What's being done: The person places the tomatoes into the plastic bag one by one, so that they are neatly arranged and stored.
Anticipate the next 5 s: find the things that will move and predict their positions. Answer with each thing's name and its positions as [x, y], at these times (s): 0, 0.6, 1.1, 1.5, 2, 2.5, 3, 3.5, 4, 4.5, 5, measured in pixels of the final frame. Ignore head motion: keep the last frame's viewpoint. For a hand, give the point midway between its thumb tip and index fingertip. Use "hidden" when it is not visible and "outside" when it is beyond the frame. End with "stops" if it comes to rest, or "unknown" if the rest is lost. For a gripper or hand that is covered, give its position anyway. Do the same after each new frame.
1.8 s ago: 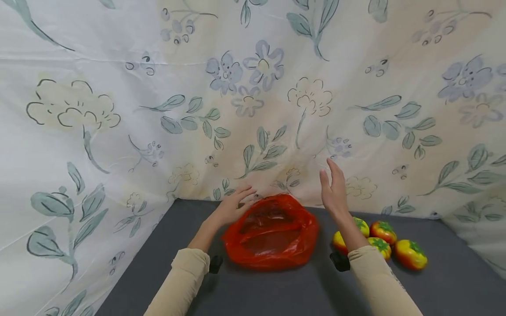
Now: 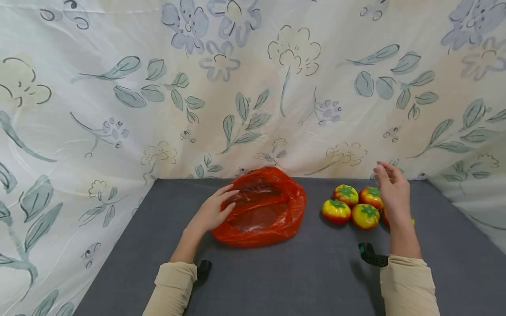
right hand: [381, 164] [358, 178] [353, 186] [348, 192] [338, 200] [336, 201] [330, 206] stops

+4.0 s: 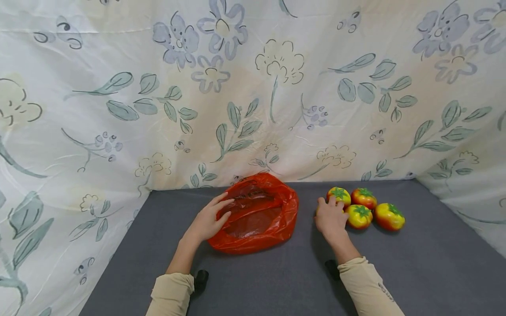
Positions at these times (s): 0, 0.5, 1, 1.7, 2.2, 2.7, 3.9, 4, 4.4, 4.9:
red and yellow tomato: hidden hidden hidden [323, 203] [322, 198] [323, 192] [316, 186] [315, 185] [302, 187] [289, 185]
right hand: [320, 210] [322, 207] [321, 209] [319, 200] [319, 192] [324, 183] [321, 175] [320, 174] [307, 177] [293, 176]

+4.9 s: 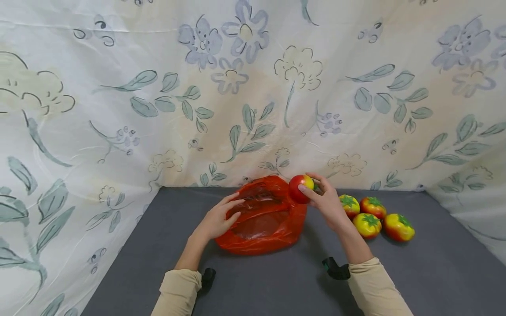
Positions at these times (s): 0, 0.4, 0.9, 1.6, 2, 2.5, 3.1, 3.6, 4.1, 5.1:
red and yellow tomato: [301, 189] [294, 188] [286, 190] [270, 192] [262, 193] [256, 197] [248, 202] [244, 205] [241, 208] [237, 211]
right hand: [305, 180] [297, 180] [287, 182] [271, 185] [263, 187] [255, 191] [245, 198] [239, 201] stops

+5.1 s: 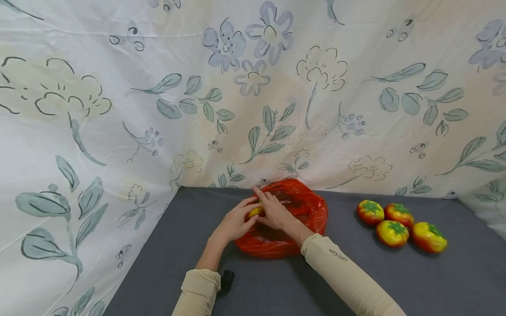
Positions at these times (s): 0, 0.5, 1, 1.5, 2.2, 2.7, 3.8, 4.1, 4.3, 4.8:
right hand: [254, 204] [256, 204] [264, 201] [273, 193] [306, 174] [340, 170] [417, 171] [436, 177] [449, 184] unknown

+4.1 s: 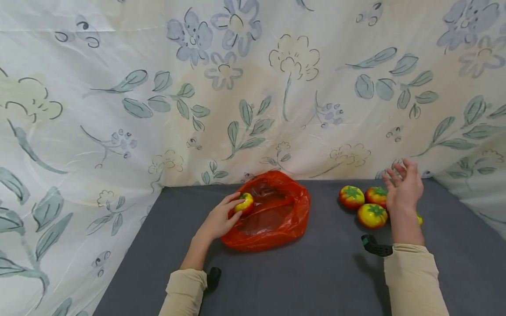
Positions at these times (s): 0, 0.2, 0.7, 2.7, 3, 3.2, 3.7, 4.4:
red and yellow tomato: [410, 218] [410, 218] [410, 218] [410, 218] [405, 217] [405, 217] [416, 205] [404, 185]
right hand: [412, 162] [426, 168] unknown

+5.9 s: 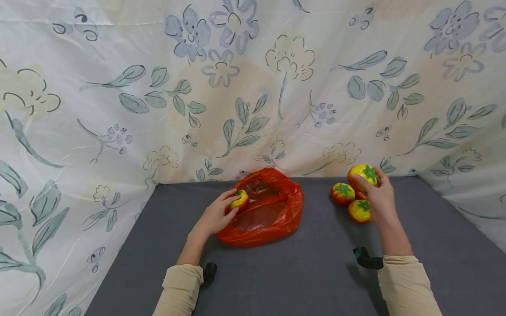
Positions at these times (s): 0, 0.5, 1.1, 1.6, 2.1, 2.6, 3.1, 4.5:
red and yellow tomato: [363, 178] [350, 179] [342, 181] [334, 182] [327, 182] [321, 182] [318, 184] [304, 185]
right hand: [370, 169] [356, 171] [348, 172] [340, 172] [332, 174] [325, 175] [322, 176] [306, 178]

